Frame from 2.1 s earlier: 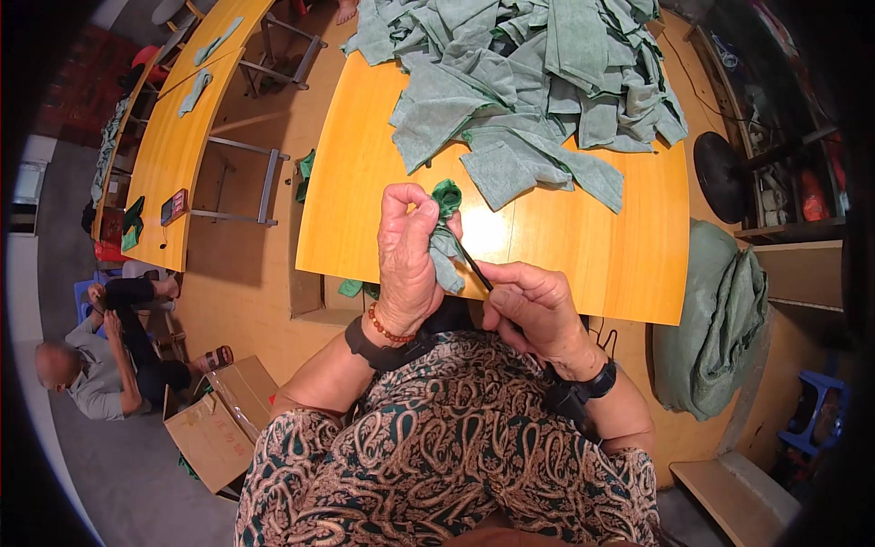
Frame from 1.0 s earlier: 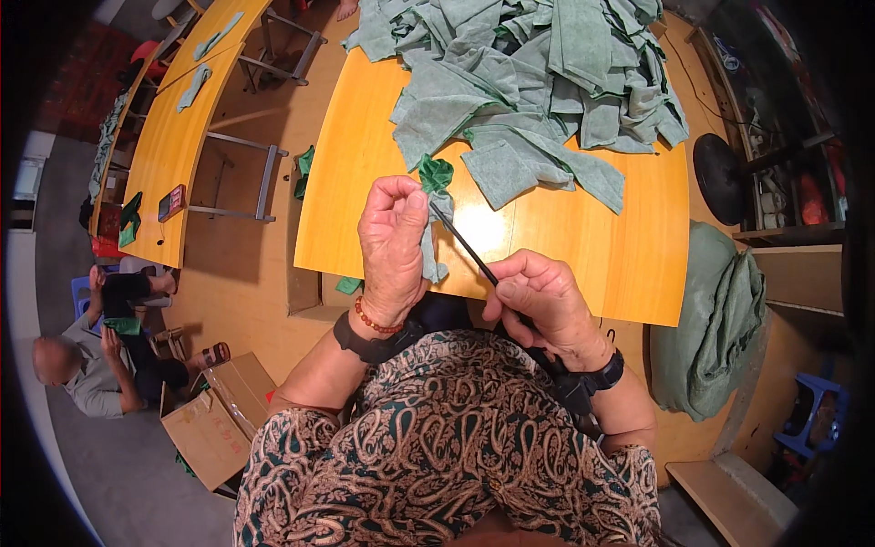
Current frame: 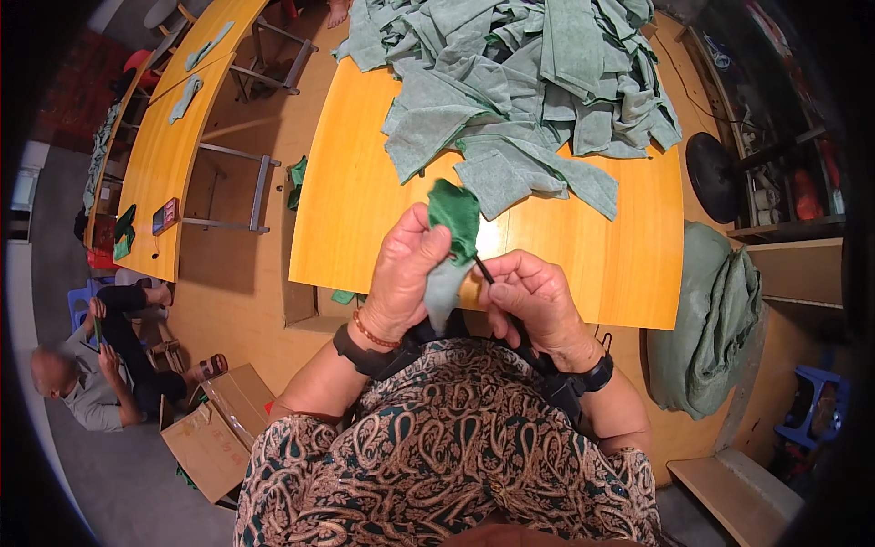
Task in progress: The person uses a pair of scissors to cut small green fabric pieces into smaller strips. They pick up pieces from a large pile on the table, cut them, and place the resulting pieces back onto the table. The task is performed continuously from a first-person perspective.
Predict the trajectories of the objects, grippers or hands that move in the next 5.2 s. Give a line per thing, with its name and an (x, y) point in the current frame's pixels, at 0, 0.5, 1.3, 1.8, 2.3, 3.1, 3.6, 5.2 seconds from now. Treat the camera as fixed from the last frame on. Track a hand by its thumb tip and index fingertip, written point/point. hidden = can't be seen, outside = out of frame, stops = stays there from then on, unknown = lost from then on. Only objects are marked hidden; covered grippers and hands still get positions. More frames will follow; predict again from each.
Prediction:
green velvet fabric piece with gray backing: (453, 249) (452, 253) (463, 270) (467, 271) (465, 274) (464, 274) (466, 275) (416, 296)
thin black stick: (487, 275) (487, 280) (504, 295) (508, 292) (507, 295) (506, 300) (506, 296) (479, 316)
left hand: (445, 225)/(451, 229) (427, 215)/(446, 207) (436, 233)/(435, 232) (449, 249)/(452, 240) (448, 263)/(456, 248) (426, 251)/(456, 259) (447, 268)/(451, 249) (381, 265)/(392, 257)
right hand: (493, 285)/(484, 271) (495, 292)/(484, 273) (517, 305)/(501, 295) (520, 298)/(503, 290) (525, 298)/(506, 298) (519, 300)/(501, 298) (524, 293)/(503, 300) (498, 317)/(471, 316)

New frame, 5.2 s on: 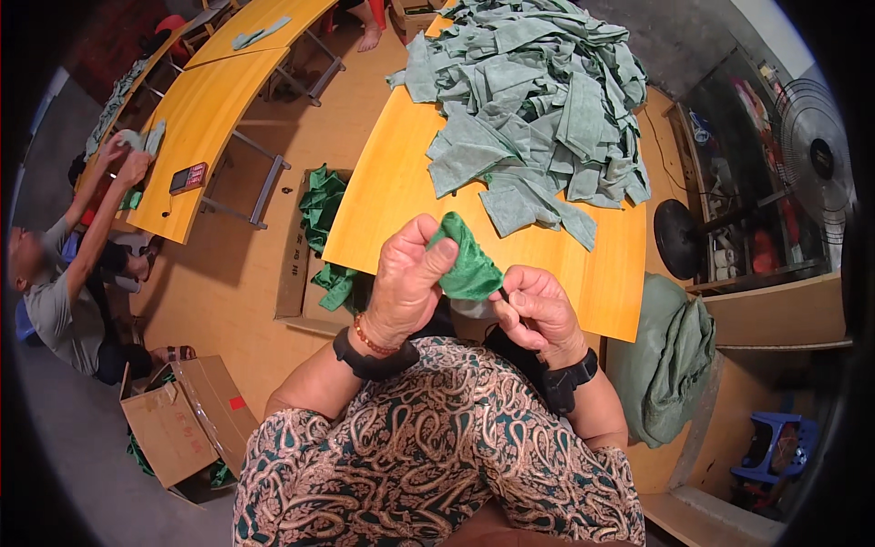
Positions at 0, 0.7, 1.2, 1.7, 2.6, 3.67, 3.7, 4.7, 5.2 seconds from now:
green velvet fabric piece with gray backing: (468, 268) (474, 220) (496, 213) (497, 215) (480, 220) stops
thin black stick: (503, 294) (534, 247) (575, 216) (512, 245) (505, 252) (492, 252) (490, 248) (504, 253) (504, 250)
left hand: (448, 241)/(452, 239) (427, 172)/(445, 173) (414, 179)/(423, 168) (483, 219)/(483, 198) (460, 204)/(462, 193) (464, 213)/(459, 207) (464, 212)/(459, 204) (473, 203)/(468, 201) (475, 201)/(467, 197)
right hand: (518, 295)/(496, 294) (519, 254)/(514, 239) (555, 233)/(557, 226) (534, 245)/(528, 229) (520, 272)/(504, 255) (499, 257)/(483, 248) (497, 253)/(483, 244) (514, 266)/(496, 253) (513, 265)/(502, 242)

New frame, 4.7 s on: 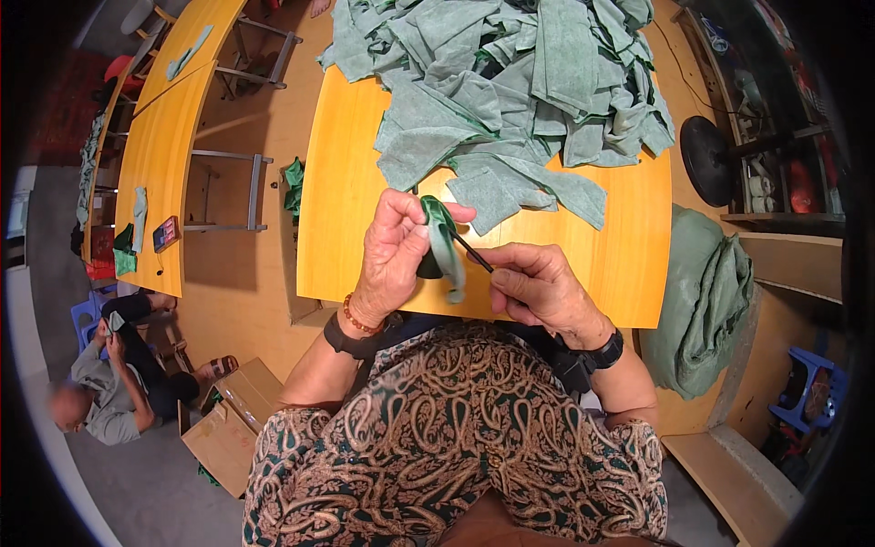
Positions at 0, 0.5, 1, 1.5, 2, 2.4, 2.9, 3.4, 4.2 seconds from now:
green velvet fabric piece with gray backing: (440, 243) (440, 245) (442, 242) (432, 234) (437, 233) (436, 208) (436, 203) (446, 197) (446, 215)
thin black stick: (483, 261) (481, 259) (472, 262) (487, 273) (475, 262) (471, 246) (489, 261) (480, 256) (490, 283)
left hand: (426, 220)/(420, 218) (428, 216)/(418, 213) (432, 223)/(416, 217) (414, 198)/(410, 196) (423, 213)/(420, 209) (432, 206)/(423, 206) (433, 206)/(425, 206) (464, 233)/(455, 230) (473, 243)/(475, 231)
right hand: (495, 277)/(473, 261) (494, 276)/(478, 249) (486, 274)/(465, 256) (502, 285)/(478, 262) (488, 272)/(467, 254) (479, 256)/(463, 239) (502, 273)/(482, 261) (477, 238)/(469, 233) (480, 259)/(471, 248)

